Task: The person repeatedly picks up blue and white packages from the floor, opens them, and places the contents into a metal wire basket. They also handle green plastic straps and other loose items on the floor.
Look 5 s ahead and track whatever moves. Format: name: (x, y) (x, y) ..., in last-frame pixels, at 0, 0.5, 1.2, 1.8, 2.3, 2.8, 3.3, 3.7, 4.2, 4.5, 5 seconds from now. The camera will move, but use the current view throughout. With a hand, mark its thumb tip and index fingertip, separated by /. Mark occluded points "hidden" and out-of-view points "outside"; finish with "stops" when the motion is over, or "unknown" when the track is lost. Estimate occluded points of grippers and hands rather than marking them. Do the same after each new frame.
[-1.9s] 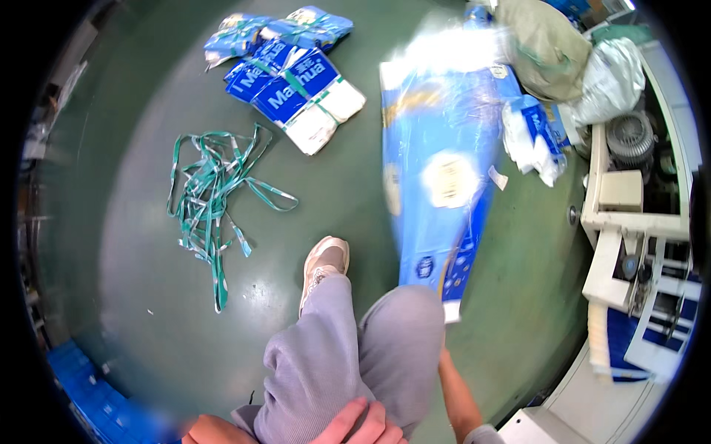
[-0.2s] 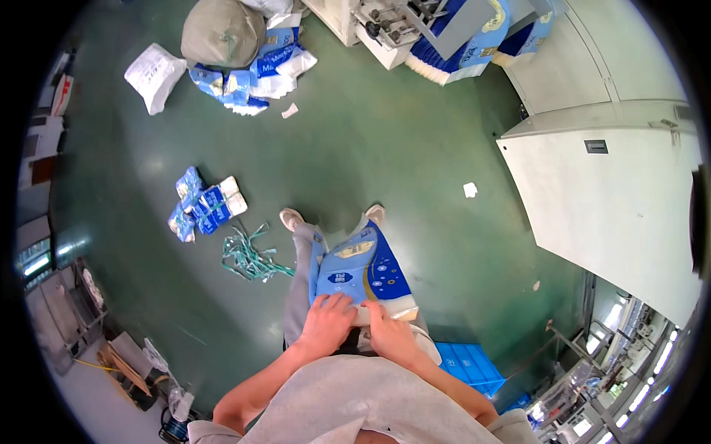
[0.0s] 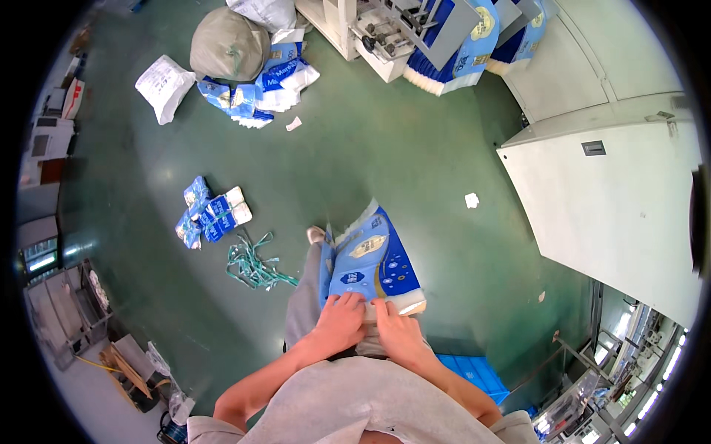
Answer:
stack of blue and white plastic bags: (372, 261) (358, 261) (315, 301) (396, 275) (441, 261) (389, 104) (335, 18) (293, 14) (255, 31) (256, 8) (284, 6)
left hand: (357, 327)/(360, 312) (369, 301)/(367, 295) (302, 295)/(287, 239) (350, 246)/(353, 204) (382, 233)/(388, 218) (321, 111)/(294, 82) (317, 75)/(313, 56) (279, 47)/(284, 21) (236, 41)/(246, 25) (237, 37)/(240, 23) (253, 44)/(257, 39)
right hand: (384, 328)/(376, 305) (389, 327)/(382, 306) (349, 297)/(334, 264) outside (503, 404)/(514, 316) (449, 84)/(441, 41) (330, 43)/(339, 20) (326, 8)/(321, 10) (294, 32)/(292, 29) (255, 17)/(265, 13) (257, 23)/(273, 19)

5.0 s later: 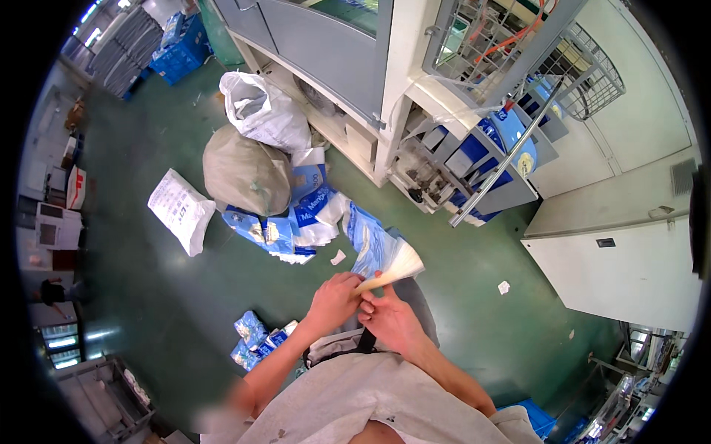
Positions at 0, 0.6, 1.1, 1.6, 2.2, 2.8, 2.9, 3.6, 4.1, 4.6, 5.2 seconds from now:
stack of blue and white plastic bags: (378, 250) (363, 256) (328, 299) (362, 245) (407, 290) (419, 280) (421, 276) (401, 258) (419, 255) (443, 228) (504, 177)
left hand: (360, 298)/(359, 289) (339, 299)/(336, 288) (311, 296)/(309, 282) (360, 285)/(360, 246) (375, 294)/(381, 259) (406, 268)/(417, 253) (414, 258)/(426, 245) (426, 219)/(445, 207) (443, 228)/(454, 209) (473, 171)/(484, 159) (519, 111)/(528, 104)
right hand: (376, 302)/(375, 273) (351, 290)/(325, 281) (335, 299)/(321, 274) (410, 342)/(395, 306) (443, 306)/(439, 281) (430, 283)/(439, 262) (436, 276)/(446, 257) (466, 247)/(469, 231) (461, 245)/(472, 236) (499, 194)/(507, 192) (537, 131)/(540, 131)

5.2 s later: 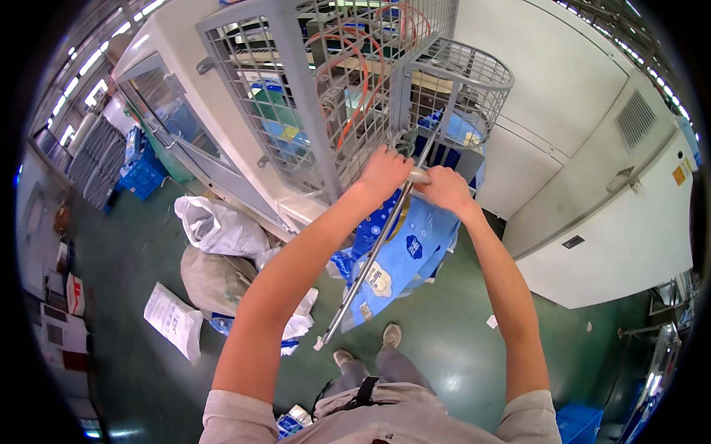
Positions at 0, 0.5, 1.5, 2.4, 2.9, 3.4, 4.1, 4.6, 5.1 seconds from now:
stack of blue and white plastic bags: (398, 250) (408, 241) (404, 241) (425, 246) (441, 252) (418, 243) (404, 233) (401, 247) (401, 249)
left hand: (396, 177)/(403, 165) (400, 175)/(404, 156) (370, 233)/(381, 234) (415, 277)/(423, 274) (431, 310)/(436, 313) (366, 296)/(368, 295) (375, 267)/(379, 264) (388, 198)/(390, 204) (407, 178)/(401, 179)
right hand: (419, 189)/(427, 186) (424, 183)/(429, 178) (441, 179)/(443, 177) (449, 175)/(445, 170) (450, 176)/(447, 172) (449, 184)/(448, 181) (427, 190)/(437, 185) (414, 191)/(422, 183) (433, 183)/(433, 171)

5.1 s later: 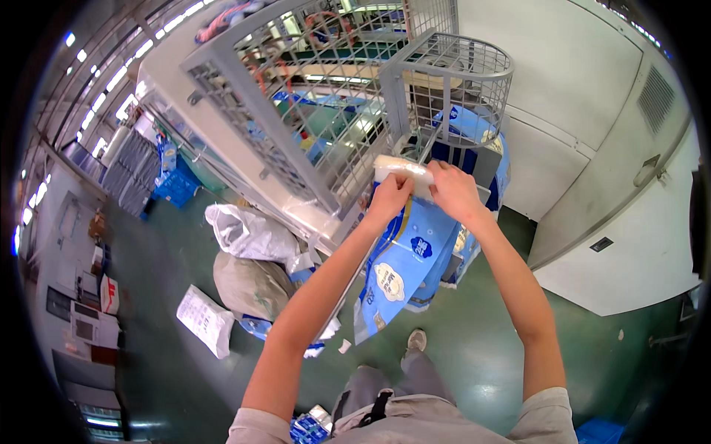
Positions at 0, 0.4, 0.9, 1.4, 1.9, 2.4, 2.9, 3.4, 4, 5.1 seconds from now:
stack of blue and white plastic bags: (405, 255) (398, 265) (446, 191) (446, 191) (446, 191) (446, 191) (446, 191) (446, 191) (446, 191) hidden
stack of blue and white plastic bags: (312, 425) (312, 425) (312, 425) (312, 425) (320, 421) (345, 408) (356, 398) stops
green plastic strap: hidden hidden (317, 425) (317, 425) (314, 426) (347, 402) (361, 398) (357, 395) (360, 396) outside
left hand: (410, 183)/(406, 185) (368, 298)/(358, 271) outside outside/(361, 443) (321, 411)/(316, 415) (343, 413)/(342, 411) (353, 415)/(353, 413) (364, 397)/(361, 400) (335, 429)/(334, 430) outside
right hand: (436, 187)/(435, 174) (461, 189)/(462, 163) (389, 415)/(382, 404) (378, 403)/(377, 399) (383, 407)/(382, 406) (364, 417)/(350, 405) (366, 399)/(365, 395) (350, 397)/(352, 396) (365, 396)/(363, 391) (379, 395)/(382, 394)

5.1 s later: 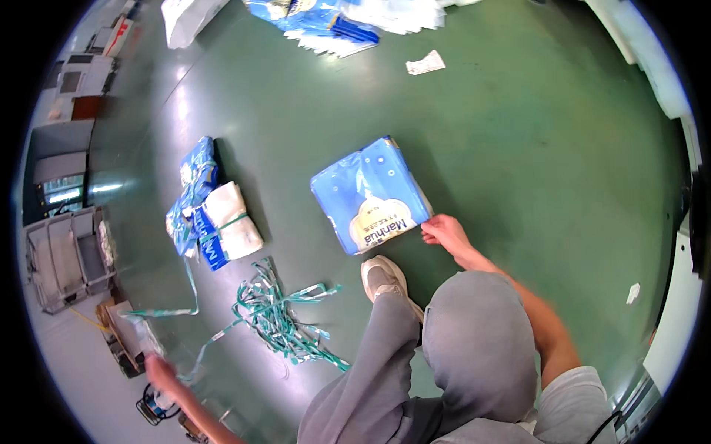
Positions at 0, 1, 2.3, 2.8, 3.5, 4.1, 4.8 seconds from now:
stack of blue and white plastic bags: (370, 195) (362, 189) (345, 162) (379, 184) (386, 207) (365, 203) (351, 208)
left hand: (146, 361)/(158, 369) (397, 224)/(384, 195) (323, 193)/(327, 167) (348, 191)/(343, 180) (332, 222)/(327, 211) (291, 208)/(277, 188) (403, 237)/(388, 218)
right hand: (422, 225)/(424, 226) (422, 211)/(419, 205) (404, 222)/(403, 216) (404, 200)/(402, 192) (438, 217)/(441, 210) (440, 217)/(450, 200) (416, 230)/(415, 221)

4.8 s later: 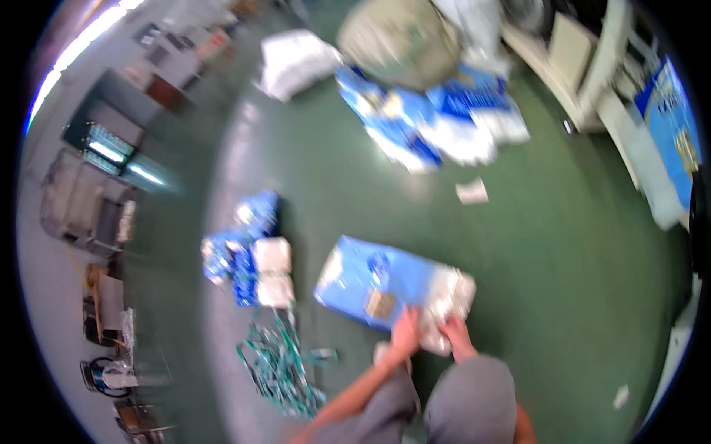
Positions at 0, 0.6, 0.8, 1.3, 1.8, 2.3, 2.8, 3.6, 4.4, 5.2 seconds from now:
stack of blue and white plastic bags: (391, 292) (400, 285) (401, 288) (405, 291) (406, 291) stops
left hand: (426, 328)/(419, 309) (429, 315)/(413, 308) (410, 313)/(402, 307) (364, 291)/(369, 299) (430, 316)/(426, 313) (407, 320)/(403, 315) (403, 311)/(399, 314) (430, 319)/(424, 317) (414, 317)/(405, 320) (425, 323)/(417, 320)
right hand: (439, 325)/(440, 318) (426, 324)/(420, 315) (420, 334)/(411, 319) (461, 329)/(462, 320) (451, 327)/(451, 317) (429, 334)/(420, 321) (457, 329)/(465, 324) (436, 334)/(438, 318) (475, 319)/(475, 316) (432, 340)/(433, 333)

